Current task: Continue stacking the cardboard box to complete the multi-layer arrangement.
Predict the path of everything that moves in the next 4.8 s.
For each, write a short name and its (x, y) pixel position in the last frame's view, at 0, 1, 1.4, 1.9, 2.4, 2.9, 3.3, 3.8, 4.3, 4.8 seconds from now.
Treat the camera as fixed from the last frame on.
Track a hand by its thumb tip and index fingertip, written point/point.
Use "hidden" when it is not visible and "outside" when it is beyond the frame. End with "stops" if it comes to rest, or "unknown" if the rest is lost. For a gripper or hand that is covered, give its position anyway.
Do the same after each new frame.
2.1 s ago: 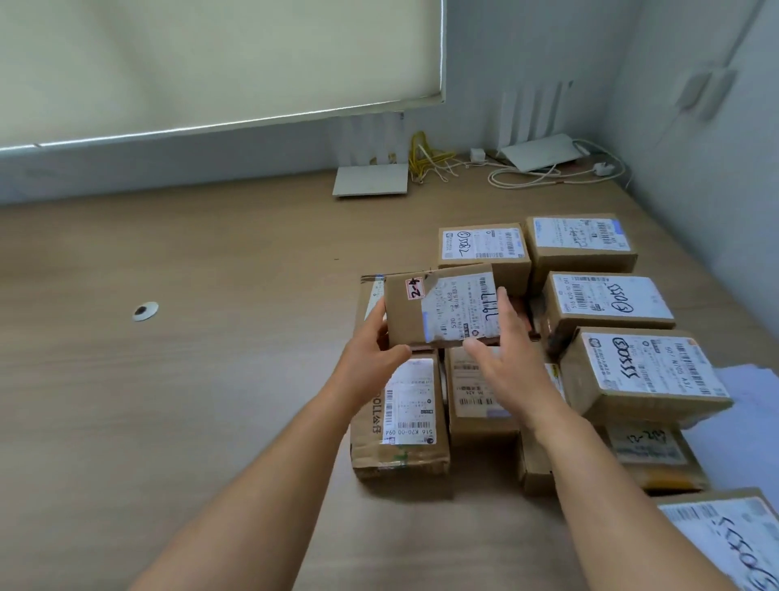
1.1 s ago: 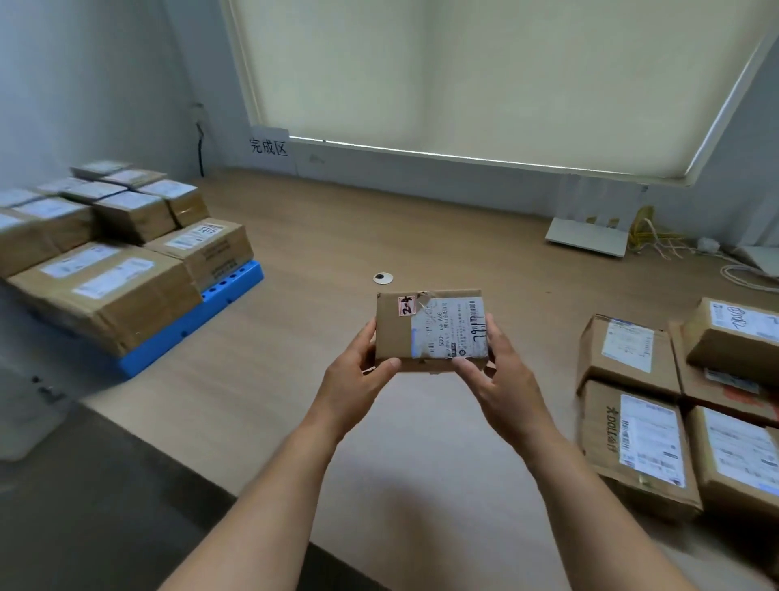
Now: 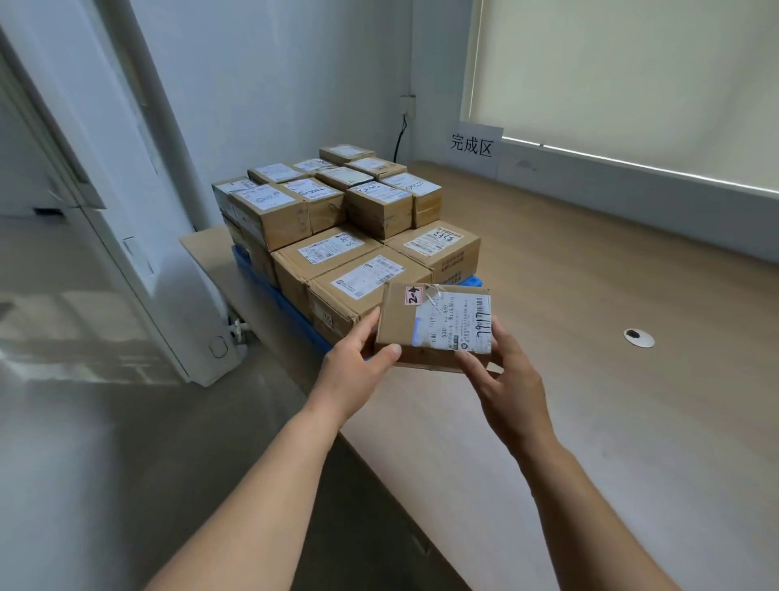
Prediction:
small cardboard box with pink sticker: (436, 323) (358, 219) (355, 219) stops
left hand: (396, 344)/(386, 300) (322, 203)/(327, 193) (322, 200)/(328, 194) (321, 197)/(328, 193) (366, 205)/(380, 190) (423, 295)/(443, 279) (542, 436)/(570, 380) outside outside outside
right hand: (459, 352)/(485, 311) (358, 219)/(382, 205) (344, 218)/(368, 210) (346, 216)/(359, 213) (388, 227)/(411, 215) (451, 336)/(476, 317) (564, 492)/(629, 482) outside unknown

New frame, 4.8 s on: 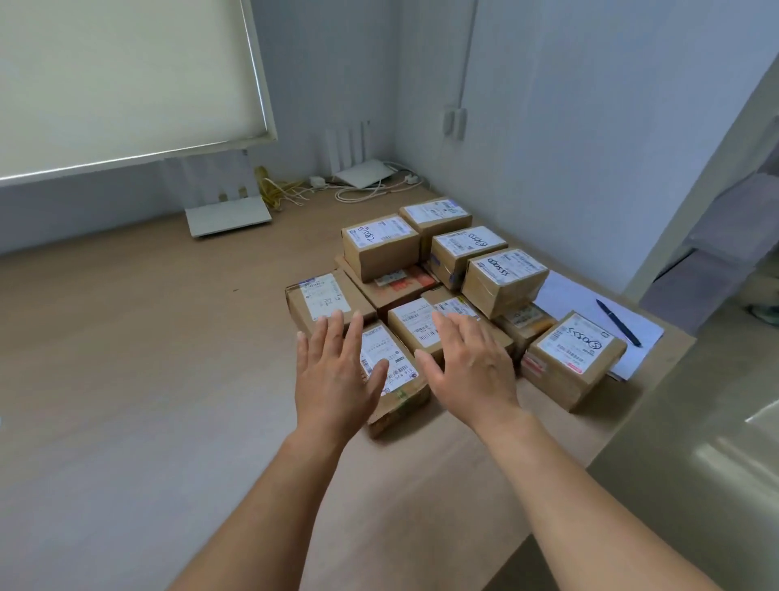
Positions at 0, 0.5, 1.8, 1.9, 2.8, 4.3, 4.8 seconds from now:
small cardboard box marked 5082: (380, 244) (380, 244) (373, 250) (367, 258) (142, 489) hidden hidden
left hand: (383, 350)/(352, 301) (375, 262)/(345, 236) (369, 265)/(354, 233) (366, 275)/(342, 243) outside unknown
right hand: (421, 360)/(440, 321) (421, 249)/(428, 234) (401, 261)/(404, 227) (398, 269)/(400, 232) (215, 541)/(202, 434) unknown

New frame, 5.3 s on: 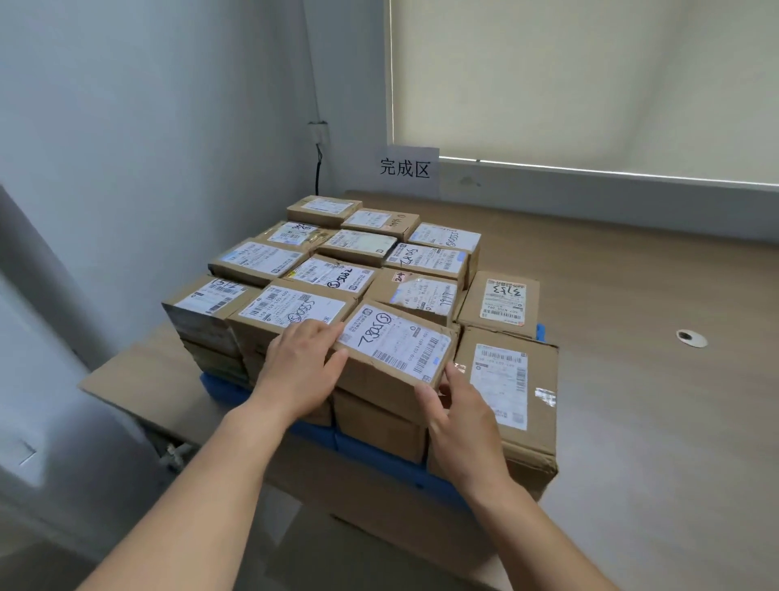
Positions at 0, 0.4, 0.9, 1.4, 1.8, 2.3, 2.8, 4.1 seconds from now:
left hand: (342, 340)/(342, 313) (344, 348)/(347, 323) (460, 355)/(451, 320) (721, 503)/(694, 430) outside outside unknown
right hand: (416, 379)/(426, 358) (422, 371)/(428, 348) (520, 378)/(532, 344) (748, 533)/(774, 485) outside unknown

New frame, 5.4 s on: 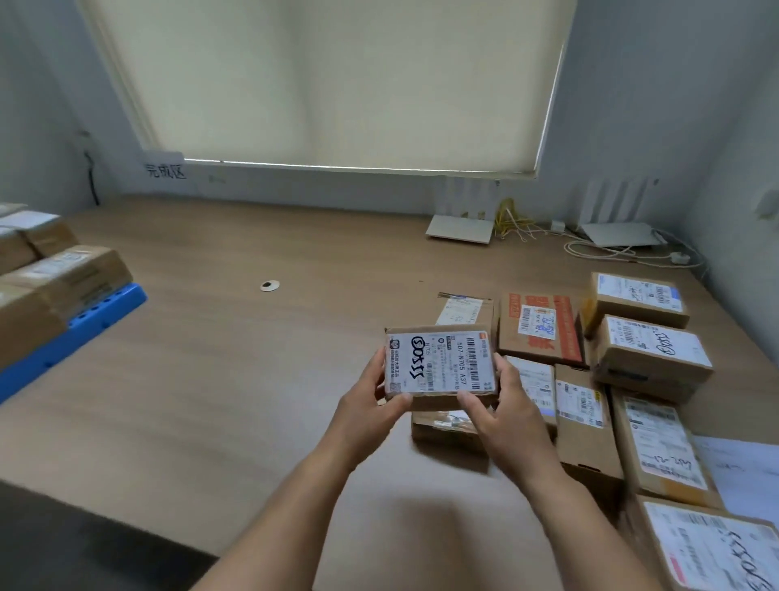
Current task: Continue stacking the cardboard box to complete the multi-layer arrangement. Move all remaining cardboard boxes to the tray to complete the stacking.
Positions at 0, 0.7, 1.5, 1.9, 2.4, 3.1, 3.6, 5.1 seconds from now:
small cardboard box with bold 0555 marking and orange logo: (441, 366) (115, 399) (18, 298) (34, 259) (29, 215) (48, 227) (40, 226) hidden
left hand: (410, 397)/(400, 337) (73, 436)/(49, 376) outside (3, 274)/(3, 240) (4, 220)/(19, 199) (23, 225)/(40, 221) (27, 217)/(44, 205) (46, 413)/(122, 353)
right hand: (459, 391)/(485, 347) (136, 425)/(168, 371) (40, 318)/(71, 286) (50, 275)/(82, 250) (35, 224)/(65, 211) (56, 232)/(78, 226) (76, 236)/(103, 224) (125, 426)/(159, 408)

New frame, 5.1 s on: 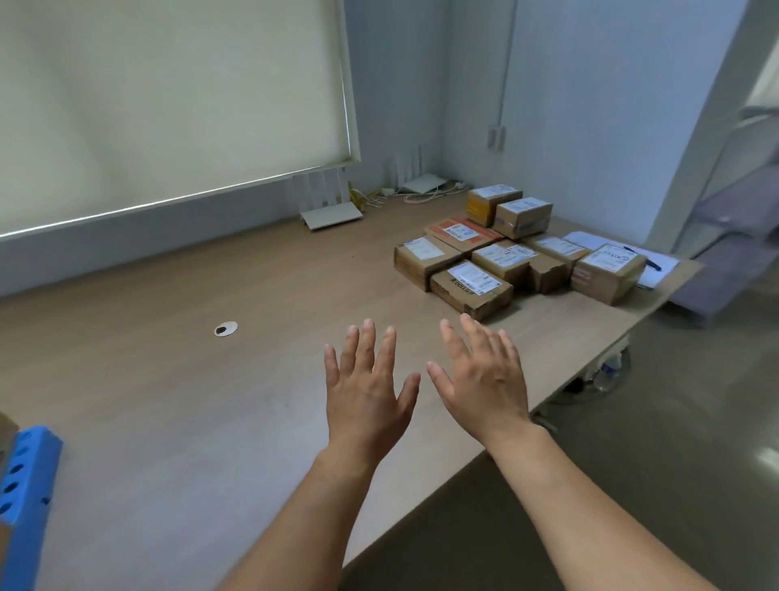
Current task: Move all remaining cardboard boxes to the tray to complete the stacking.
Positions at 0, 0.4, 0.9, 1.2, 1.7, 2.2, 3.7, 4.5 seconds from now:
small cardboard box with white label marked 0555: (523, 217) (523, 217) (523, 217) (523, 217) (523, 217) (523, 217) (474, 224) (364, 331)
left hand: (420, 367)/(390, 317) (501, 321)/(476, 282) (514, 249)/(489, 226) (511, 240)/(489, 218) (506, 221)/(483, 205) (528, 199)/(509, 202) (490, 235)/(458, 213) (396, 354)/(338, 339)
right hand: (432, 366)/(451, 328) (511, 334)/(530, 306) (530, 265)/(543, 243) (527, 244)/(538, 223) (520, 227)/(524, 210) (548, 202)/(553, 195) (506, 226)/(492, 205) (412, 329)/(384, 292)

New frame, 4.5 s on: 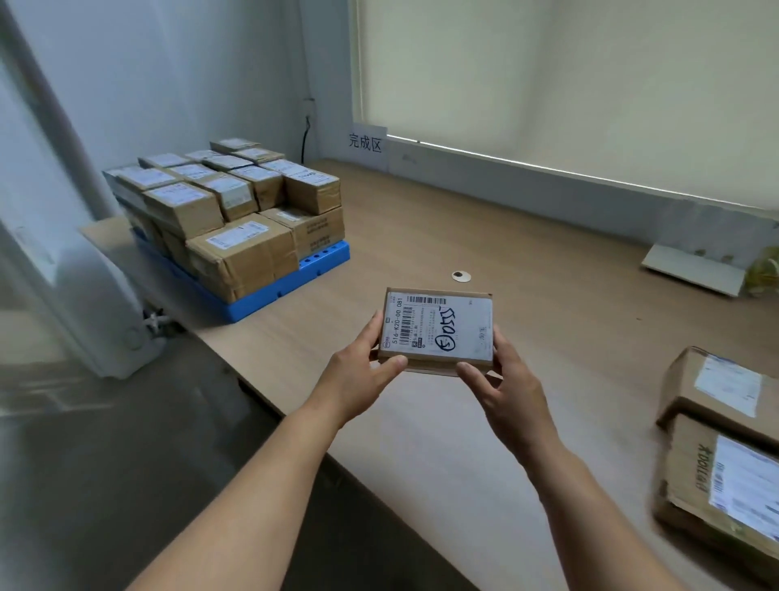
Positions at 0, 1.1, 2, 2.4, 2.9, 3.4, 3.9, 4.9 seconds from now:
small cardboard box with white label marked 0555: (437, 329) (315, 224) (292, 191) (292, 199) (292, 196) (283, 194) (283, 194) hidden
left hand: (404, 353)/(385, 299) (283, 218)/(283, 191) (258, 176)/(269, 165) (259, 182)/(264, 183) (272, 174)/(285, 163) (301, 195)/(321, 180) (335, 291)/(362, 262) (697, 587)/(731, 491)
right hand: (458, 365)/(479, 317) (321, 232)/(340, 215) (279, 190)/(297, 185) (283, 197)/(294, 193) (296, 196)/(317, 189) (323, 213)/(345, 200) (360, 324)/(393, 305) outside

